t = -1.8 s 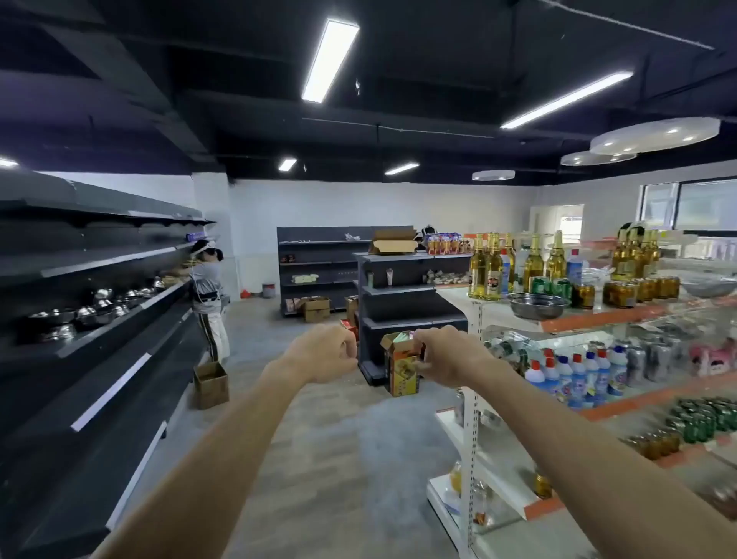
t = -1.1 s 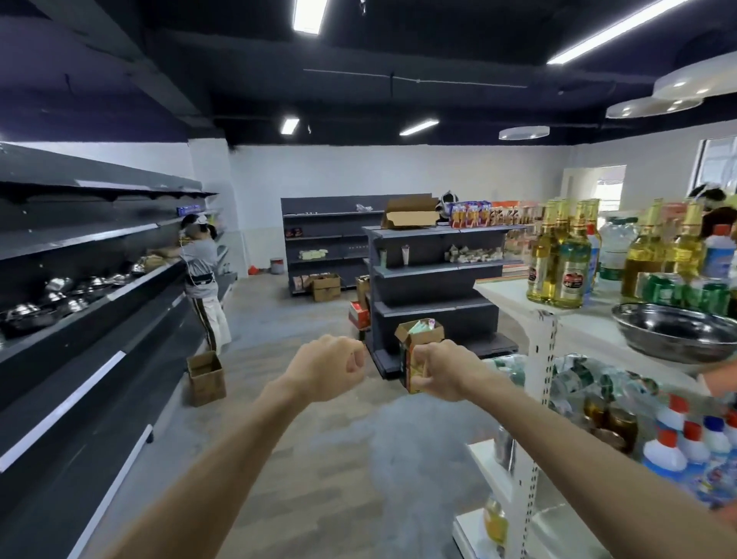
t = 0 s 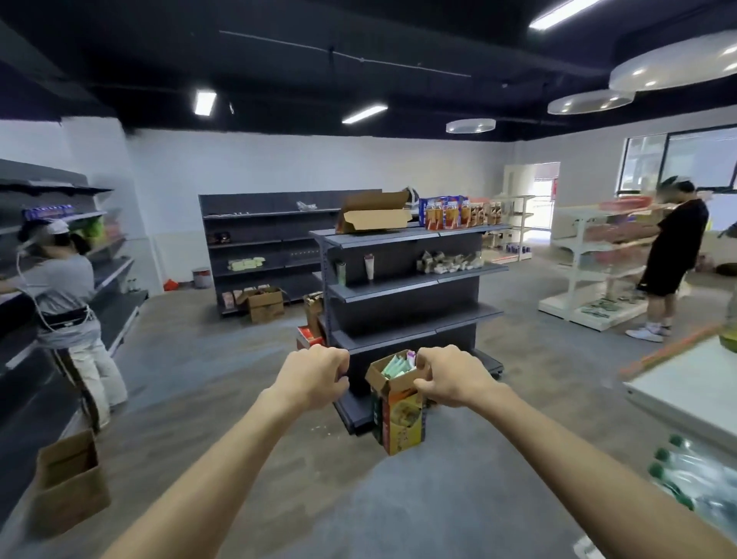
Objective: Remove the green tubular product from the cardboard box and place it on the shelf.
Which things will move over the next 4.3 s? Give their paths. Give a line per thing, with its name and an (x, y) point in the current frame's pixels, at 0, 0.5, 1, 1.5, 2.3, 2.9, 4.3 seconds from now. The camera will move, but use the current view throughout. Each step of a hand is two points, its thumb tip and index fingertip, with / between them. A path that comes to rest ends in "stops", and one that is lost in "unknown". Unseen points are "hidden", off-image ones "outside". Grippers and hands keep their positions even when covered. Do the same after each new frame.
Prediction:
left hand: (344, 375)/(341, 375) (364, 312)/(361, 310) (372, 275)/(373, 274) (384, 284)/(384, 283) (391, 326)/(391, 326) (393, 355)/(392, 355) (394, 361)/(391, 361)
right hand: (415, 380)/(419, 369) (402, 315)/(405, 313) (396, 276)/(399, 275) (409, 276)/(410, 275) (410, 325)/(411, 326) (407, 353)/(412, 355) (398, 360)/(400, 362)

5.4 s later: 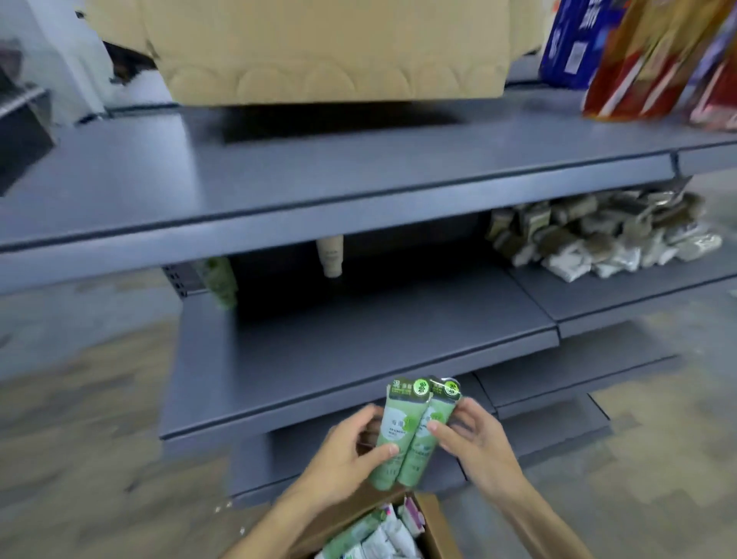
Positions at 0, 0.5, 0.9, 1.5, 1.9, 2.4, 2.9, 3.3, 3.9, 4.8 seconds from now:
pale green tube with black tag: (397, 432) (306, 323) (219, 336) (210, 340) (210, 317) (208, 283) (208, 280) (208, 279) (198, 249) (198, 249)
pale green tube with black tag: (427, 433) (341, 319) (269, 343) (279, 341) (257, 326) (236, 299) (236, 298) (234, 298) (234, 298) (218, 297)
left hand: (398, 446)/(397, 421) (306, 342)/(306, 318) (224, 352)/(221, 333) (223, 363)/(207, 335) (226, 352)/(212, 338) (219, 314)/(210, 299) (220, 311)/(211, 297) (220, 310)/(211, 297) (225, 326)/(200, 307) (197, 333)/(189, 318)
right hand: (430, 428)/(433, 413) (341, 311)/(349, 293) (273, 343)/(278, 321) (275, 373)/(299, 340) (254, 357)/(272, 338) (236, 330)/(251, 317) (237, 328)/(252, 316) (237, 328)/(251, 314) (238, 329)/(252, 316) (223, 330)/(239, 318)

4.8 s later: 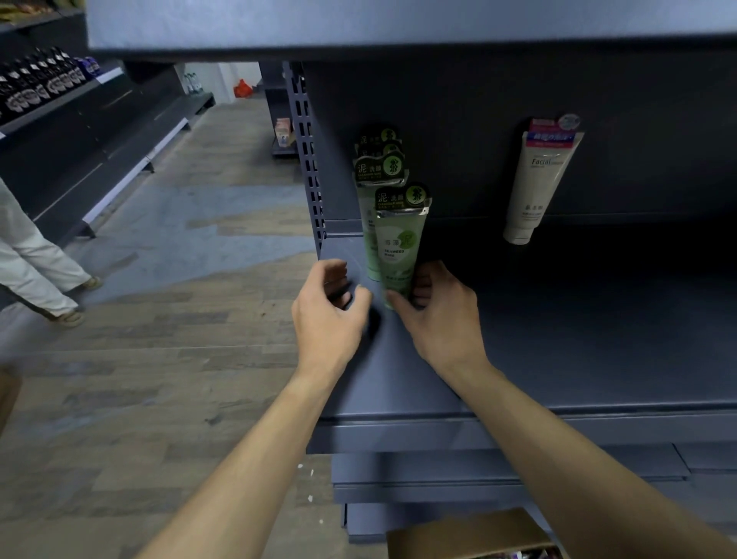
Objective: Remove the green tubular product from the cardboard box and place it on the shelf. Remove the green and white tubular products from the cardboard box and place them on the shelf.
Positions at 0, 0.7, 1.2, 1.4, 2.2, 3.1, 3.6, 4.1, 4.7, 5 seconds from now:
pale green tube with black tag: (400, 243) (379, 238) (386, 238) (386, 237) (368, 244) stops
left hand: (357, 289)/(349, 265) (347, 292)/(345, 265) (348, 294)/(344, 266) (348, 294)/(345, 267) (519, 400)/(504, 358) outside outside outside outside outside
right hand: (387, 292)/(409, 279) (369, 281)/(393, 273) (377, 280)/(402, 273) (375, 281)/(399, 270) (623, 382)/(640, 330) outside outside outside outside outside

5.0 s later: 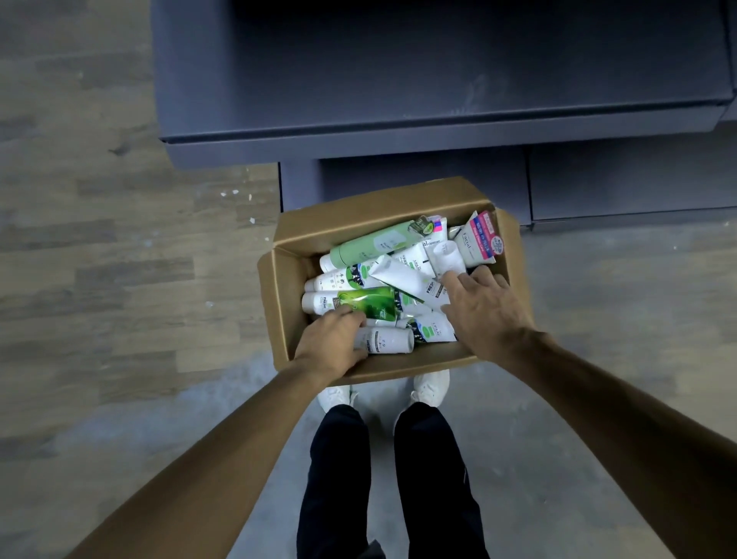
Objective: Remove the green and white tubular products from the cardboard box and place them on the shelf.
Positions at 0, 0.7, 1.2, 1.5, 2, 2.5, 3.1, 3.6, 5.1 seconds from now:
bright green and white tube: (380, 340) (374, 343) (342, 358) (366, 318) (404, 279) outside hidden hidden hidden
bright green and white tube: (410, 281) (414, 275) (421, 269) (442, 259) (455, 238) (594, 84) hidden hidden hidden
left hand: (367, 350)/(364, 323) (376, 331)/(386, 334) (333, 370)/(341, 349) (349, 353)/(367, 305) (398, 306)/(395, 264) (436, 132)/outside unknown
right hand: (440, 302)/(443, 280) (446, 325)/(431, 299) (437, 301)/(441, 265) (450, 292)/(461, 259) (454, 279)/(471, 245) (593, 170)/(636, 76) unknown

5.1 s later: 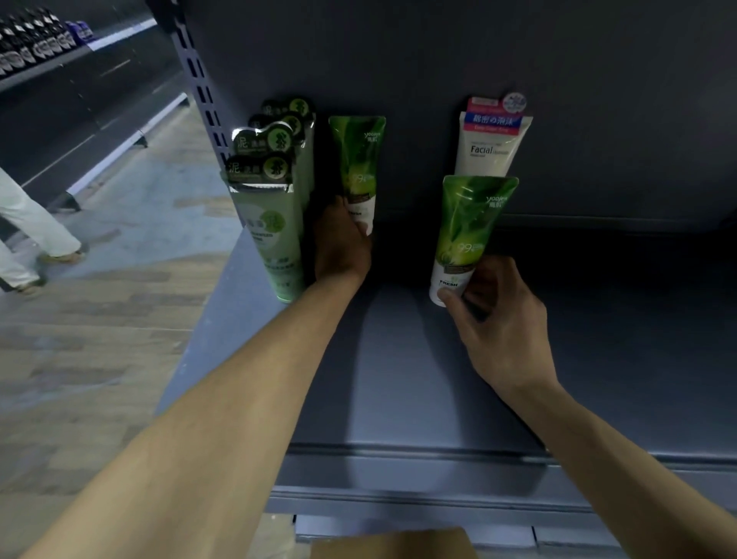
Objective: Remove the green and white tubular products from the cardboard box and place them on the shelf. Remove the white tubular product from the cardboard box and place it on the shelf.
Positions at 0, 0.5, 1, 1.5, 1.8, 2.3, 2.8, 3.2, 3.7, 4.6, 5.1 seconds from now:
bright green and white tube: (359, 172) (359, 173) (353, 124) stops
bright green and white tube: (466, 237) (465, 238) (422, 231) (360, 192) (357, 191) (358, 190) (356, 192) (355, 199) stops
left hand: (357, 224)/(351, 209) (378, 262)/(362, 226) (326, 327)/(326, 300) (313, 329)/(313, 305) (317, 329)/(315, 303) (321, 328)/(315, 304) (317, 326)/(310, 303) (341, 411)/(326, 387) outside outside outside
right hand: (442, 293)/(465, 273) (442, 291)/(467, 272) (405, 283)/(430, 270) (350, 243)/(372, 227) (342, 236)/(370, 216) (344, 238)/(372, 216) (347, 256)/(375, 230) (405, 347)/(425, 305) outside outside outside

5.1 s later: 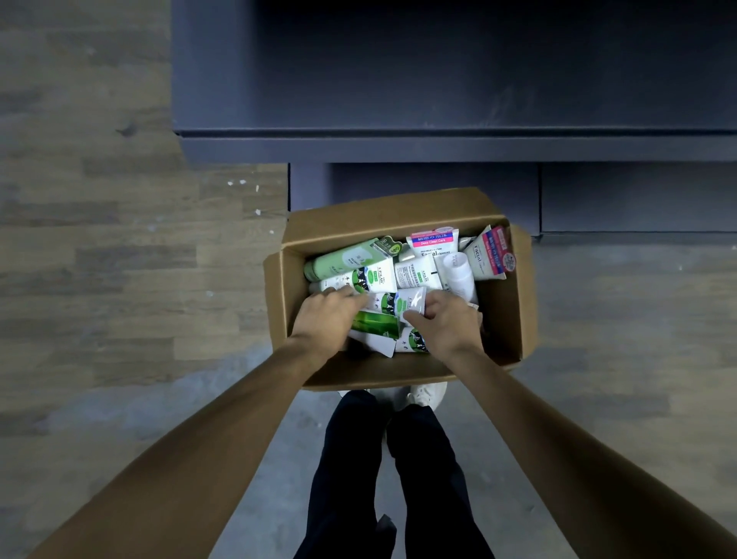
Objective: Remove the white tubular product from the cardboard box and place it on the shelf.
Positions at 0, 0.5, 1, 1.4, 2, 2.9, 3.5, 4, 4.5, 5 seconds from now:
bright green and white tube: (367, 322) (379, 307) (473, 259) hidden hidden hidden hidden hidden hidden hidden
white tube with cow picture: (393, 303) (474, 313) hidden hidden hidden hidden hidden hidden hidden hidden
left hand: (337, 322)/(369, 290) (360, 320)/(372, 279) (429, 295)/(444, 229) unknown
right hand: (408, 311)/(420, 316) (469, 303)/(470, 291) (729, 213)/(722, 199) unknown

